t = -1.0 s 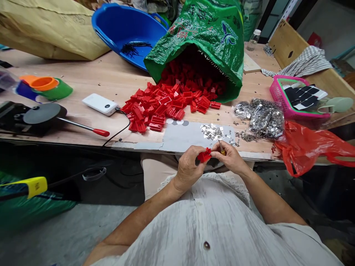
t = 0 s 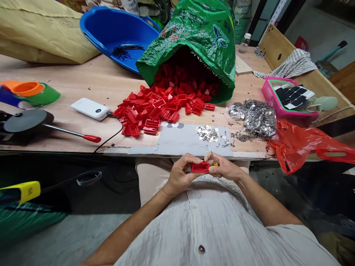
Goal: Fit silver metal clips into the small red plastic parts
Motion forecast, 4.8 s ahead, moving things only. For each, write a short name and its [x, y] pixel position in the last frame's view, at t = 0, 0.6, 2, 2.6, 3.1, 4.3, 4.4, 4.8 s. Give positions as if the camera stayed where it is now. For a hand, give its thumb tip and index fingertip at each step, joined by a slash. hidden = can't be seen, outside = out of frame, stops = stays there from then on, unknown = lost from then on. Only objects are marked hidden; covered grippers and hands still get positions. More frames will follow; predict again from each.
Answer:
small red plastic housing: [200, 168] [194, 162] [193, 151] [193, 153] [193, 151] [191, 148] [191, 147] [190, 151]
small yellow-handled screwdriver: [215, 163] hidden [208, 150] [211, 151] [212, 150] [200, 152] [199, 151] hidden
left hand: [204, 174]/[200, 165] [198, 169]/[193, 155] [194, 156]/[193, 143] [191, 152]/[192, 142] [194, 154]/[193, 142] [196, 153]/[198, 146] [196, 154]/[197, 146] [188, 147]/[186, 149]
right hand: [208, 168]/[207, 162] [209, 140]/[209, 140] [196, 155]/[200, 152] [200, 154]/[204, 152] [202, 152]/[203, 150] [201, 152]/[197, 153] [200, 152]/[197, 152] [201, 156]/[194, 145]

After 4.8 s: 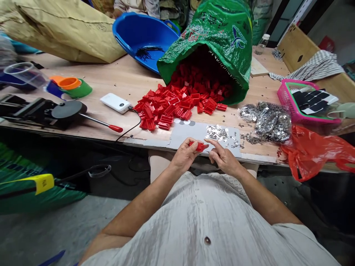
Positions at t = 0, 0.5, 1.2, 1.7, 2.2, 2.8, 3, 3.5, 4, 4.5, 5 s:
small red plastic housing: [201, 147] [203, 151] [205, 156] [197, 159] hidden hidden hidden hidden hidden hidden hidden
small red plastic housing: hidden hidden hidden hidden hidden hidden hidden hidden hidden [186, 114] [191, 123]
small yellow-handled screwdriver: hidden hidden hidden hidden hidden [234, 168] [234, 167] [235, 167] [239, 144] [243, 122] [239, 132]
white woven sack: [205, 166] [205, 166] [205, 166] [212, 167] [209, 166] [210, 170] [213, 170] [206, 171] [212, 165] [210, 166] [210, 166]
left hand: [199, 143]/[196, 145] [200, 144]/[200, 149] [202, 150]/[202, 154] [200, 152]/[200, 152] [190, 162]/[195, 162] [194, 175]/[197, 176] [200, 175]/[201, 173] [202, 175]/[200, 168] [205, 170]/[206, 162] [187, 119]/[184, 113] [190, 128]/[189, 128]
right hand: [210, 153]/[204, 142] [209, 154]/[202, 148] [211, 155]/[203, 152] [228, 167]/[230, 167] [226, 168]/[225, 162] [234, 170]/[235, 171] [234, 171]/[234, 166] [213, 173]/[216, 175] [241, 130]/[239, 130] [242, 125]/[239, 122] [231, 134]/[228, 133]

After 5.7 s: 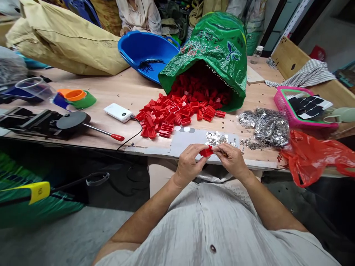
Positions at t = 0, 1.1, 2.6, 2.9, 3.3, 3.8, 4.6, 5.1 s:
small red plastic housing: [206, 152] [210, 165] [194, 155] [194, 155] [194, 154] [199, 157] [201, 156] [201, 155]
small yellow-handled screwdriver: [222, 152] [224, 161] hidden hidden hidden [213, 153] stops
left hand: [208, 155]/[209, 149] [214, 168]/[216, 162] [196, 159]/[192, 151] [196, 159]/[192, 151] [196, 158]/[192, 149] [202, 162]/[201, 150] [202, 159]/[201, 148] [203, 159]/[202, 148]
right hand: [215, 151]/[211, 151] [214, 163]/[220, 163] [209, 144]/[208, 144] [209, 144]/[208, 143] [209, 143]/[208, 143] [202, 159]/[207, 155] [206, 159]/[211, 157] [210, 155]/[208, 155]

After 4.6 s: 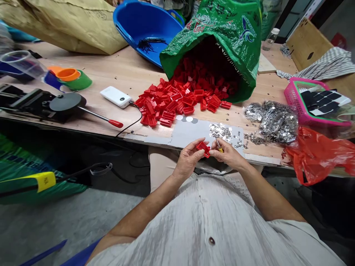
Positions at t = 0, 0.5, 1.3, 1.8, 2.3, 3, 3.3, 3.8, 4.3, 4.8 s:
small red plastic housing: [204, 149] [204, 148] [202, 145] [201, 145] [205, 150] [206, 154] [205, 159] hidden hidden hidden
small yellow-handled screwdriver: [220, 148] [218, 146] [212, 150] [209, 150] hidden hidden hidden hidden hidden hidden
left hand: [205, 151]/[204, 140] [206, 152]/[205, 140] [205, 151]/[208, 143] [206, 151]/[206, 144] [203, 145]/[200, 149] [205, 148]/[205, 151] [204, 154]/[204, 156] [206, 159]/[204, 158] [171, 126]/[165, 117] [171, 128]/[169, 120]
right hand: [209, 152]/[214, 150] [214, 148]/[211, 147] [212, 151]/[207, 150] [211, 151]/[207, 150] [211, 156]/[205, 145] [212, 155]/[207, 151] [218, 146]/[213, 145] [211, 136]/[211, 135] [212, 136]/[211, 136] [214, 135]/[210, 133]

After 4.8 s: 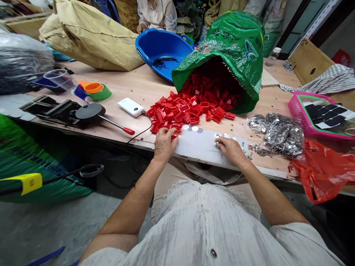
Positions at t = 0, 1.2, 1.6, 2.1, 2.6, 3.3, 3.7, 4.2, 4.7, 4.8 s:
small red plastic housing: [174, 134] [205, 154] [204, 156] [208, 160] [209, 159] [215, 166] [213, 153] [211, 148] [209, 143] [211, 147]
small yellow-handled screwdriver: hidden [226, 145] [224, 154] [225, 155] [226, 157] [228, 164] [239, 154] [239, 154] [233, 152] [232, 154]
left hand: [178, 137]/[177, 129] [207, 154]/[206, 147] [211, 162]/[207, 149] [214, 166]/[212, 153] [215, 165]/[210, 152] [216, 170]/[220, 161] [213, 156]/[219, 148] [213, 151]/[227, 147] [213, 148]/[210, 140] [214, 152]/[211, 143]
right hand: [219, 144]/[215, 143] [217, 146]/[215, 146] [213, 153]/[213, 153] [213, 156]/[215, 156] [215, 156]/[218, 157] [218, 163]/[220, 162] [238, 154]/[236, 154] [236, 154]/[234, 153] [228, 152]/[228, 153] [226, 152]/[226, 154]

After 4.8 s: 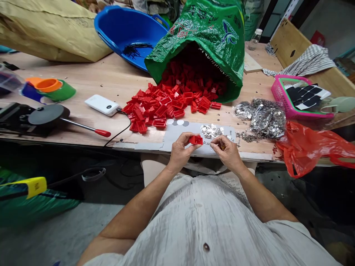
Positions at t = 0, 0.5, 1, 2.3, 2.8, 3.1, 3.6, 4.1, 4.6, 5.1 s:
small red plastic housing: [196, 140] [199, 145] [199, 148] [189, 156] [186, 152] [191, 152] stops
left hand: [201, 145]/[196, 136] [204, 150]/[201, 140] [204, 153]/[199, 143] [191, 160]/[185, 152] [189, 155]/[185, 147] [191, 154]/[190, 142] [194, 155]/[194, 144] [194, 156]/[191, 144] stops
right hand: [212, 144]/[213, 145] [208, 146]/[207, 147] [209, 147]/[205, 149] [207, 148]/[207, 145] [206, 142]/[205, 142] [201, 153]/[200, 154] [201, 160]/[199, 160] [205, 156]/[202, 151] [202, 157]/[196, 158] [206, 154]/[199, 147]

